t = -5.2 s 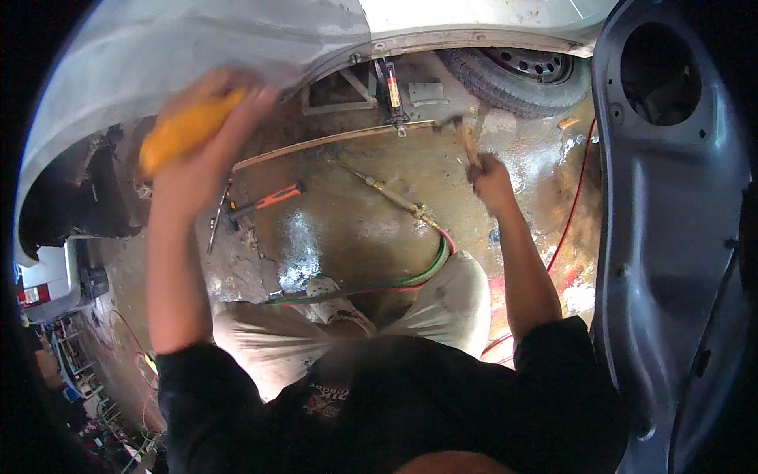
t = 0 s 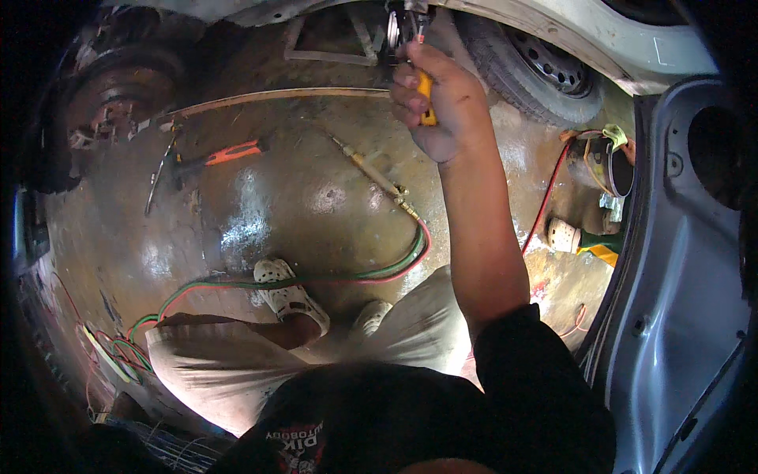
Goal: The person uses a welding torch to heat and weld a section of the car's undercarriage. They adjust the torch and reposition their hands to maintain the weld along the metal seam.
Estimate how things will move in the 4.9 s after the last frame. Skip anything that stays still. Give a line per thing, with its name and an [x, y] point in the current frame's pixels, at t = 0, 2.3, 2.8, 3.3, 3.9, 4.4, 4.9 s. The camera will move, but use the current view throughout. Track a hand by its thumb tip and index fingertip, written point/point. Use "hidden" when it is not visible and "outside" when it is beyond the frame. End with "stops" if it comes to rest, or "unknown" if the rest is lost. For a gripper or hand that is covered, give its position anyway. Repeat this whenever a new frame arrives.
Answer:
yellow-handled screwdriver: [424, 92] [352, 45] [336, 47] [368, 42] [359, 26] [385, 58] [370, 186]
right hand: [413, 46]/[405, 54] [361, 53]/[370, 34] [358, 55]/[377, 28] [385, 55]/[390, 33] [387, 45]/[384, 29] [369, 64]/[370, 51] [369, 199]/[372, 184]

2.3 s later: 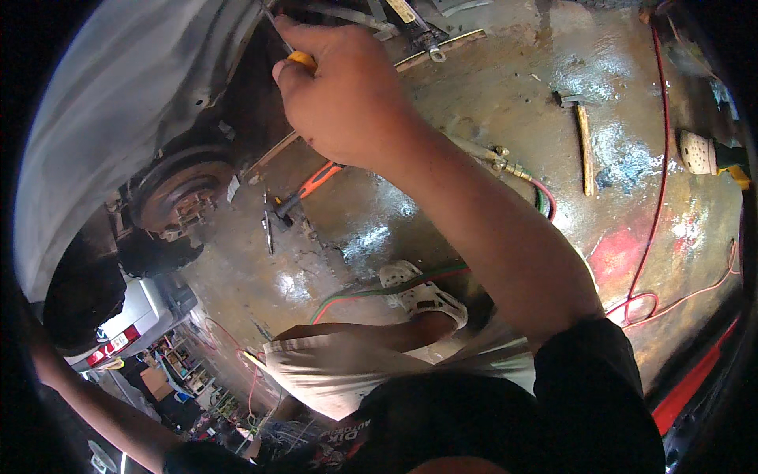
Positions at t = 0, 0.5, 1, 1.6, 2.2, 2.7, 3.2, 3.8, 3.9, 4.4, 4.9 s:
yellow-handled screwdriver: [298, 57] [294, 66] [318, 38] [296, 34] [333, 44] [409, 188] [367, 262] stops
brass welding torch with hoses: [476, 152] [476, 152] [476, 152] [476, 152] [476, 152] [476, 152] [476, 152] [476, 152] [476, 152] [455, 144] [404, 207]
right hand: [279, 74]/[284, 44] [285, 74]/[285, 33] [309, 50]/[307, 23] [301, 42]/[300, 24] [320, 64]/[323, 47] [466, 175]/[465, 155] [499, 169]/[508, 148] [493, 112]/[493, 80] [509, 133]/[513, 101] [493, 178]/[500, 143] [425, 238]/[428, 217]

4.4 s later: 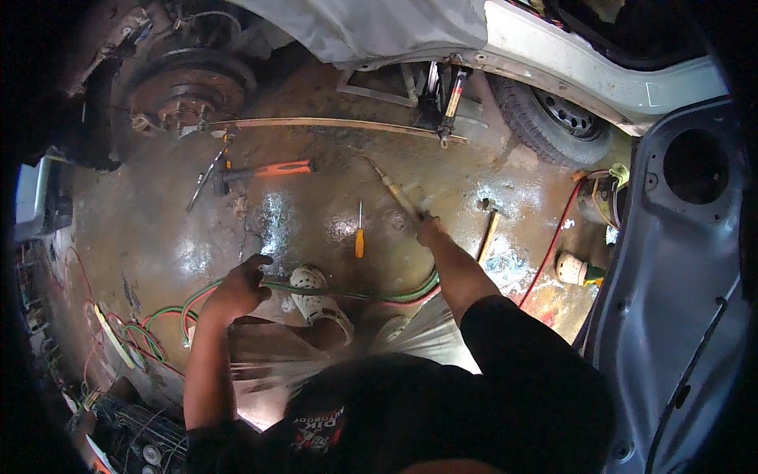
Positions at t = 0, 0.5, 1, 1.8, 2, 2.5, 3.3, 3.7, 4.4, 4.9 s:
brass welding torch with hoses: [403, 200] [392, 219] [425, 215] [456, 210] [451, 205] [420, 219] [414, 224] stops
small gold lighter: hidden hidden hidden [395, 107] [377, 127] [370, 126] [371, 110] [364, 114] stops
left hand: [269, 296]/[268, 265] [314, 242]/[307, 224] [407, 114]/[408, 121] [414, 74]/[410, 73] [382, 104]/[384, 100] [370, 109]/[372, 102] [361, 98]/[378, 108] [348, 95]/[365, 104] [353, 102]/[368, 107] [350, 108]/[363, 106]
right hand: [414, 236]/[429, 215] [388, 248]/[386, 236] [410, 258]/[405, 255] [434, 258]/[435, 253] [427, 267]/[432, 255] [409, 288]/[414, 266] [413, 291]/[420, 271] [412, 291]/[420, 272] [409, 290]/[419, 271] [405, 290]/[413, 272]

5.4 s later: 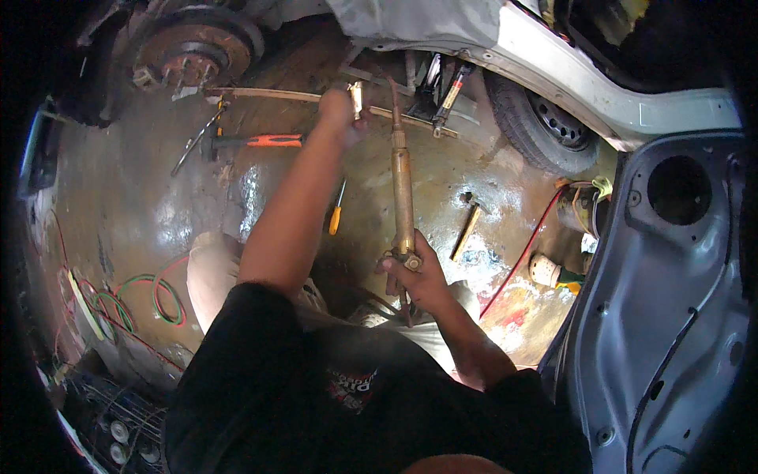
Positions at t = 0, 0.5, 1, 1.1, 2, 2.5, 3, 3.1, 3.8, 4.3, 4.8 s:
brass welding torch with hoses: [403, 196] [401, 200] [433, 196] [444, 203] [463, 191] [463, 188] [462, 187] [461, 187] [477, 186] stops
small gold lighter: [356, 100] [362, 111] [422, 155] [439, 158] [453, 142] [454, 138] [450, 137] [451, 136] [467, 135] stops
left hand: [345, 85]/[360, 90] [345, 81]/[358, 91] [450, 170]/[430, 177] [461, 176]/[441, 184] [480, 158]/[472, 165] [485, 157]/[459, 165] [478, 150]/[470, 161] [479, 149]/[470, 162] [500, 153]/[469, 162] [502, 151]/[478, 160] [504, 152]/[481, 162]
right hand: [385, 263]/[393, 244] [383, 261]/[393, 243] [396, 271]/[412, 235] [404, 272]/[413, 259] [428, 253]/[432, 249] [424, 247]/[429, 242] [422, 247]/[426, 241] [422, 248]/[426, 241] [439, 244]/[440, 237] [445, 243]/[446, 237] [448, 243]/[449, 239]

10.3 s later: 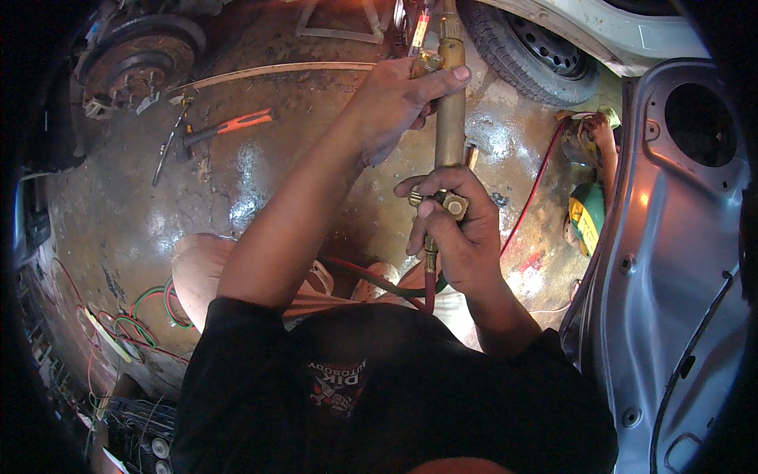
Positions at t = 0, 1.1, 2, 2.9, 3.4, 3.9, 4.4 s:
brass welding torch with hoses: [450, 121] [449, 123] [446, 121] [406, 127] [382, 118] [343, 158] [344, 147]
small gold lighter: [426, 63] [423, 66] [420, 65] [393, 89] hidden hidden hidden
left hand: [471, 78]/[447, 93] [468, 79]/[445, 94] [464, 77]/[442, 94] [417, 111]/[404, 108] unknown
right hand: [427, 206]/[424, 187] [421, 201]/[422, 191] [421, 204]/[417, 192] [369, 198]/[378, 184] [359, 193]/[365, 182] [336, 199]/[334, 187] [340, 198]/[336, 190]

